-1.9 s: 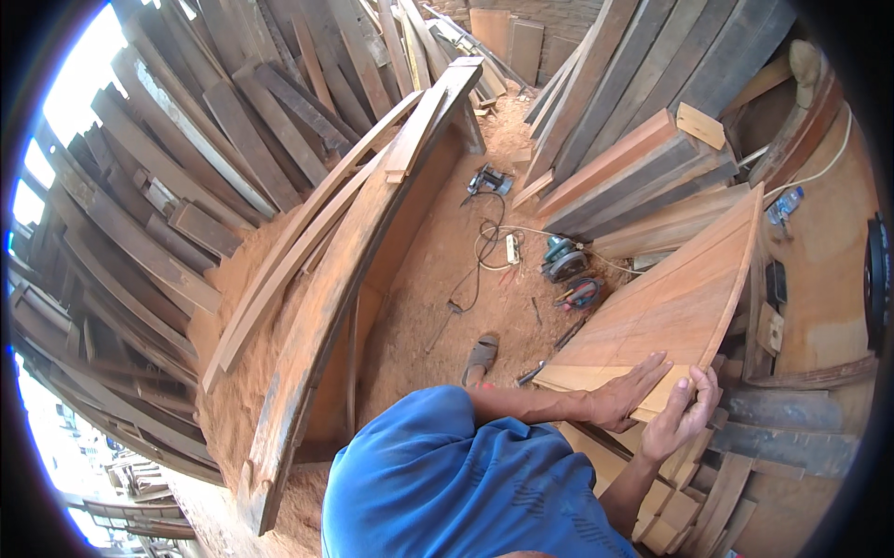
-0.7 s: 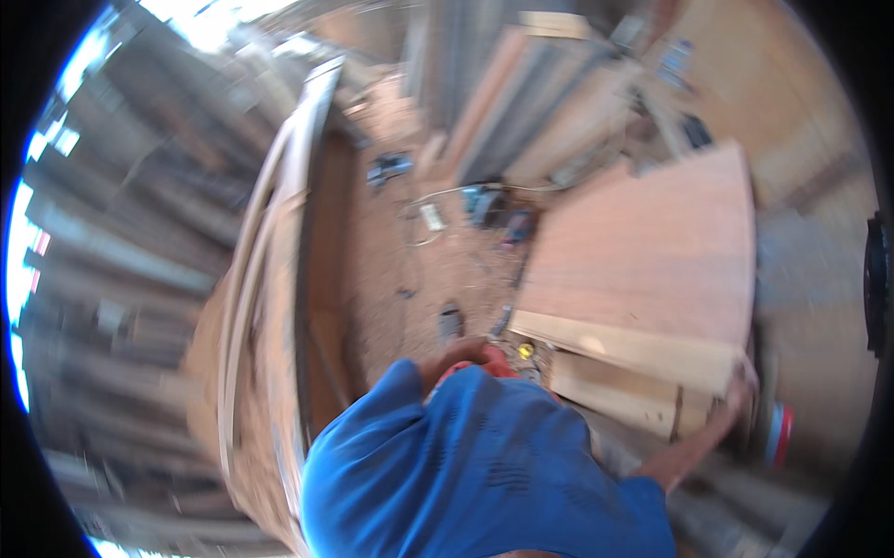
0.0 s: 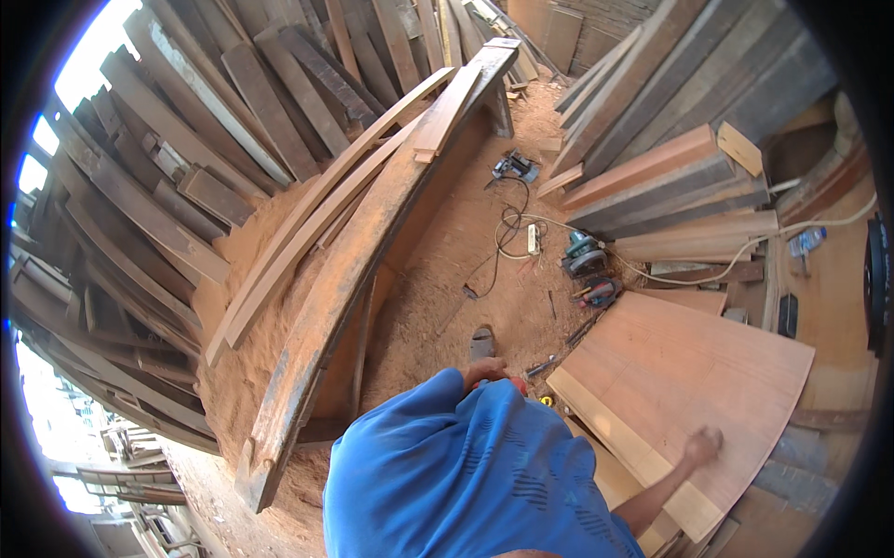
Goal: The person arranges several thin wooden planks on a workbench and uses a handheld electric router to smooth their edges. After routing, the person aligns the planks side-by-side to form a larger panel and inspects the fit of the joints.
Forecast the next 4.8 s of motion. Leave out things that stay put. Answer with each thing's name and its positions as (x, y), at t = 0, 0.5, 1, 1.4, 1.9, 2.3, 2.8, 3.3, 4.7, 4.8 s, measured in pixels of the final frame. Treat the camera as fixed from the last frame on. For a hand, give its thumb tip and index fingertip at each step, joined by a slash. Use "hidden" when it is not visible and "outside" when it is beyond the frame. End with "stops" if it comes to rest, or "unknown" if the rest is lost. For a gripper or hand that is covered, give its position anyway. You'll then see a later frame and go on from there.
short plank with tenon ends: (447, 112) (447, 112) (447, 112) (447, 112) (441, 113) (451, 113) (433, 135) (424, 139) (432, 148) (432, 148)
long pale wooden plank: (310, 227) (310, 227) (310, 227) (310, 227) (310, 227) (310, 227) (310, 227) (310, 227) (352, 202) (351, 202)
left hand: (506, 376)/(501, 373) (432, 335)/(431, 329) (430, 326)/(432, 331) (434, 262)/(417, 257) (445, 172)/(424, 155) (448, 168)/(433, 145) (378, 188)/(389, 159) (382, 183)/(367, 173) (311, 264)/(318, 274) (309, 262)/(315, 271)
right hand: (706, 428)/(710, 434) (547, 292)/(550, 291) (575, 319)/(575, 327) (535, 199)/(535, 203) (540, 259)/(541, 264) (501, 217)/(502, 220) (511, 215)/(511, 219) (449, 147)/(454, 139) (444, 159)/(449, 160) (444, 160)/(450, 161)

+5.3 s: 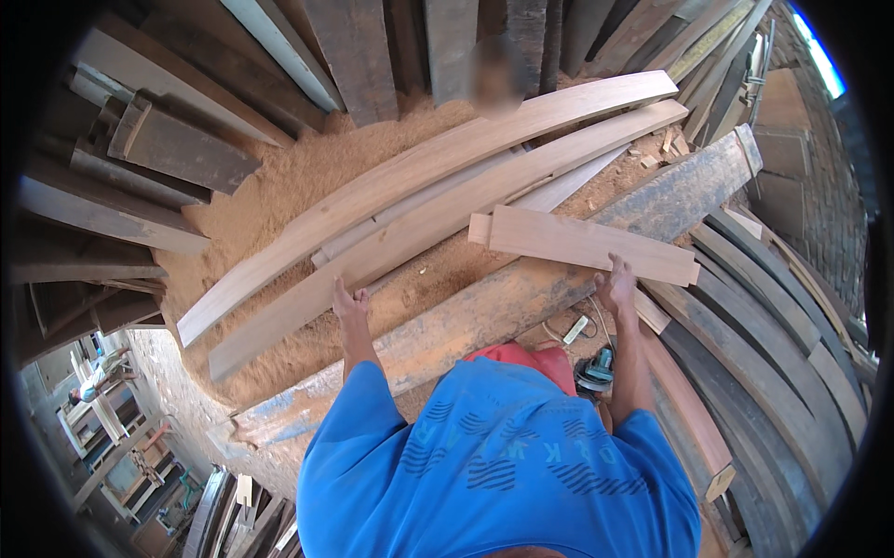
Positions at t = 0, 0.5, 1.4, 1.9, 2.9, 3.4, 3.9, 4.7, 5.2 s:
wide glued wooden panel: (613, 523) (613, 523) (613, 523) (613, 523) (613, 523) (613, 523) (613, 523) (556, 527) outside
short plank with tenon ends: (587, 244) (585, 245) (663, 274) (621, 316) (622, 383) stops
long pale wooden plank: (433, 220) (454, 216) (607, 187) stops
left hand: (336, 276)/(341, 282) (354, 283)/(360, 288) (571, 256)/(609, 221) (530, 262)/(571, 234) (553, 318)/(556, 315) (557, 370)/(553, 367) (540, 386)/(534, 384) (528, 418)/(526, 404) (542, 514)/(561, 512)
right hand: (602, 277)/(612, 255) (603, 264)/(618, 240) (547, 399)/(544, 401) (519, 392)/(516, 389) (452, 414)/(450, 413) (467, 453)/(464, 452) (504, 546)/(496, 549) outside outside

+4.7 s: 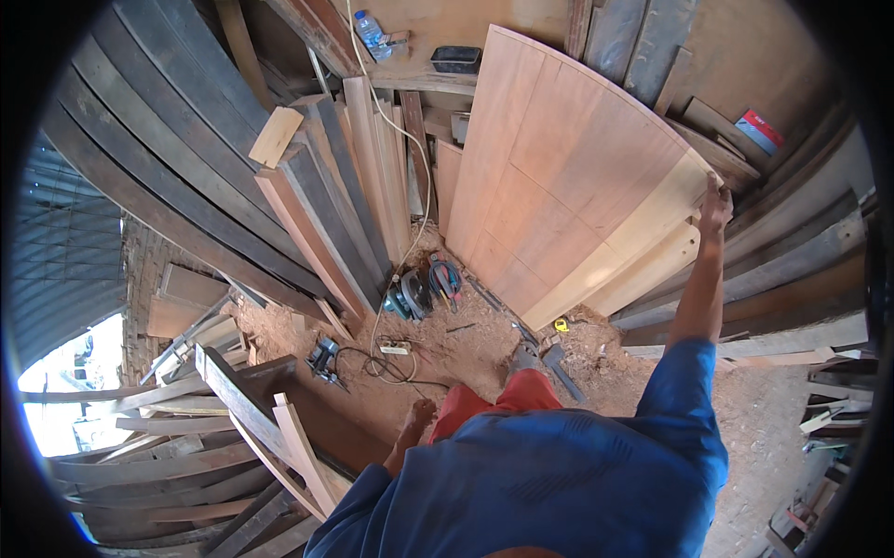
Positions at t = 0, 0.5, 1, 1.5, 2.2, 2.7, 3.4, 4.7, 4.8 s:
wide glued wooden panel: (566, 181) (537, 196) (446, 195) (361, 198) (412, 285) (407, 306) (420, 385) (418, 373) (421, 367)
left hand: (434, 404)/(434, 402) (491, 337)/(474, 306) (545, 312)/(477, 249) (379, 318)/(321, 273) (445, 423)/(392, 393) (424, 460)/(380, 445) (459, 546)/(439, 532) (267, 533)/(259, 507) (257, 521)/(250, 492)
right hand: (708, 179)/(708, 178) (660, 224)/(658, 223) (474, 242)/(478, 210) (286, 313)/(287, 259) (262, 250)/(277, 240) (266, 318)/(307, 301) (198, 462)/(185, 423) (471, 418)/(458, 360) (511, 385)/(494, 331)

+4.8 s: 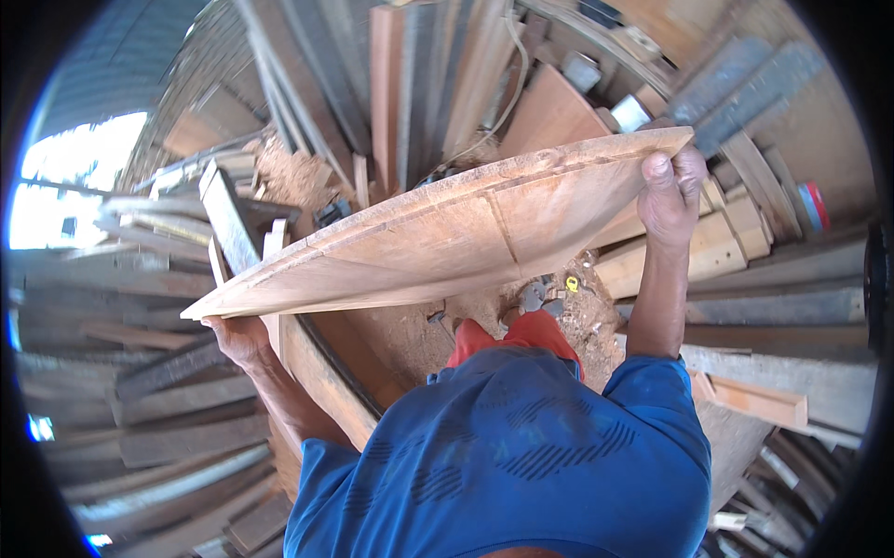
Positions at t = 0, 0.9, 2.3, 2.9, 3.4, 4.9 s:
wide glued wooden panel: (454, 234) (595, 192) (653, 212) (623, 170) (633, 159) (658, 157)
left hand: (200, 322)/(209, 287) (470, 69)/(473, 67) (662, 74)/(645, 60) (570, 29)/(565, 26) (597, 30)/(593, 29) (492, 261)/(486, 262)
right hand: (658, 162)/(636, 138) (769, 293)/(761, 274) (757, 384)/(753, 365) (752, 325)/(742, 311) (761, 229)/(778, 235) (742, 143)/(750, 137)

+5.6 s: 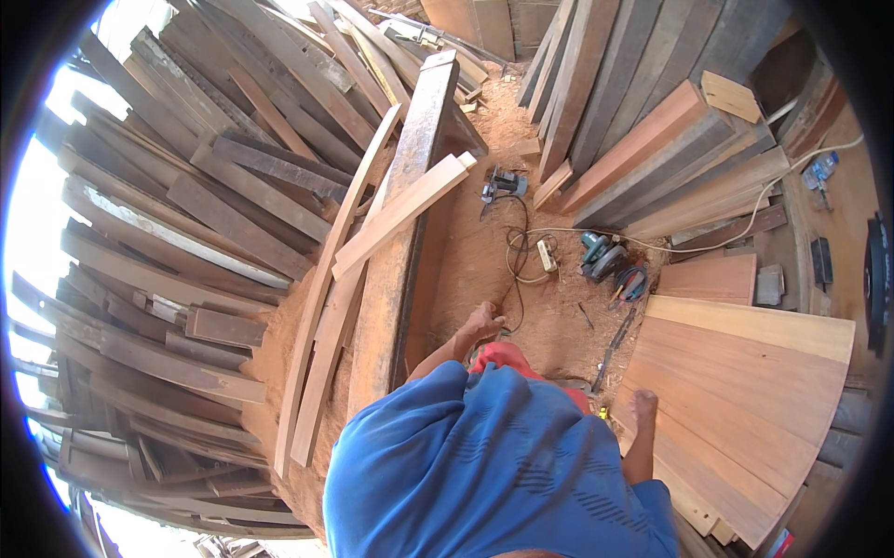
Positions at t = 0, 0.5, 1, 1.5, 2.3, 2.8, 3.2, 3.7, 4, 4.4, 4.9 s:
wide glued wooden panel: (726, 405) (726, 405) (726, 405) (726, 405) (726, 405) (726, 405) (726, 405) (726, 405) (741, 393) (738, 391) (734, 390)
short plank with tenon ends: (401, 212) (405, 216) (429, 197) (441, 214) (492, 323) (522, 360) (550, 378) (577, 422) (564, 425) (546, 427) (530, 436)
left hand: (503, 320)/(491, 308) (419, 246)/(400, 225) (408, 241)/(398, 216) (417, 242)/(422, 211) (474, 341)/(512, 336) (507, 374)/(539, 369) (536, 408)/(565, 407) (627, 417)/(652, 426) (789, 436)/(814, 439) (808, 433)/(823, 423) (803, 438)/(812, 424)
right hand: (637, 390)/(634, 389) (567, 402)/(567, 406) (543, 389)/(545, 396) (528, 399)/(528, 404) (519, 341)/(532, 348) (547, 383)/(559, 387) (552, 397)/(554, 392) (584, 430)/(566, 439) (551, 445)/(527, 447) (530, 443)/(507, 438) (522, 453)/(502, 447)

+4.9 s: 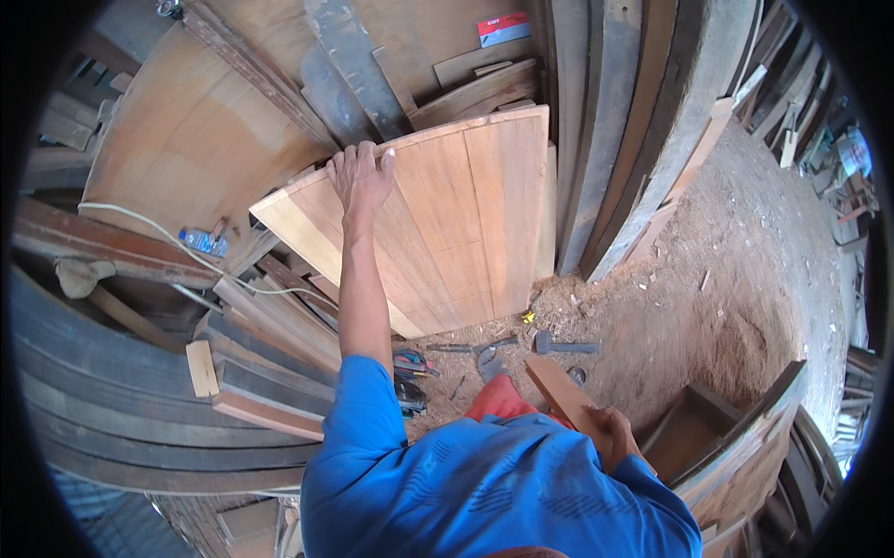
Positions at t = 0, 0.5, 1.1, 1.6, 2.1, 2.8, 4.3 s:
wide glued wooden panel: (426, 223) (438, 323) (474, 414) (475, 431) (472, 438) (468, 397) (443, 276)
short plank with tenon ends: (573, 405) (614, 395) (652, 421) (637, 406) (634, 399) (622, 355) (481, 224)
left hand: (389, 154)/(373, 152) (392, 331)/(385, 333) (434, 477)/(432, 471) (440, 502)/(438, 492) (445, 507)/(444, 498) (426, 453)/(422, 443) (299, 308)/(269, 301)
right hand: (592, 404)/(597, 418) (624, 389)/(630, 395) (630, 394)/(632, 399) (623, 393)/(631, 397) (625, 389)/(631, 391) (632, 363)/(635, 358) (602, 252)/(631, 189)

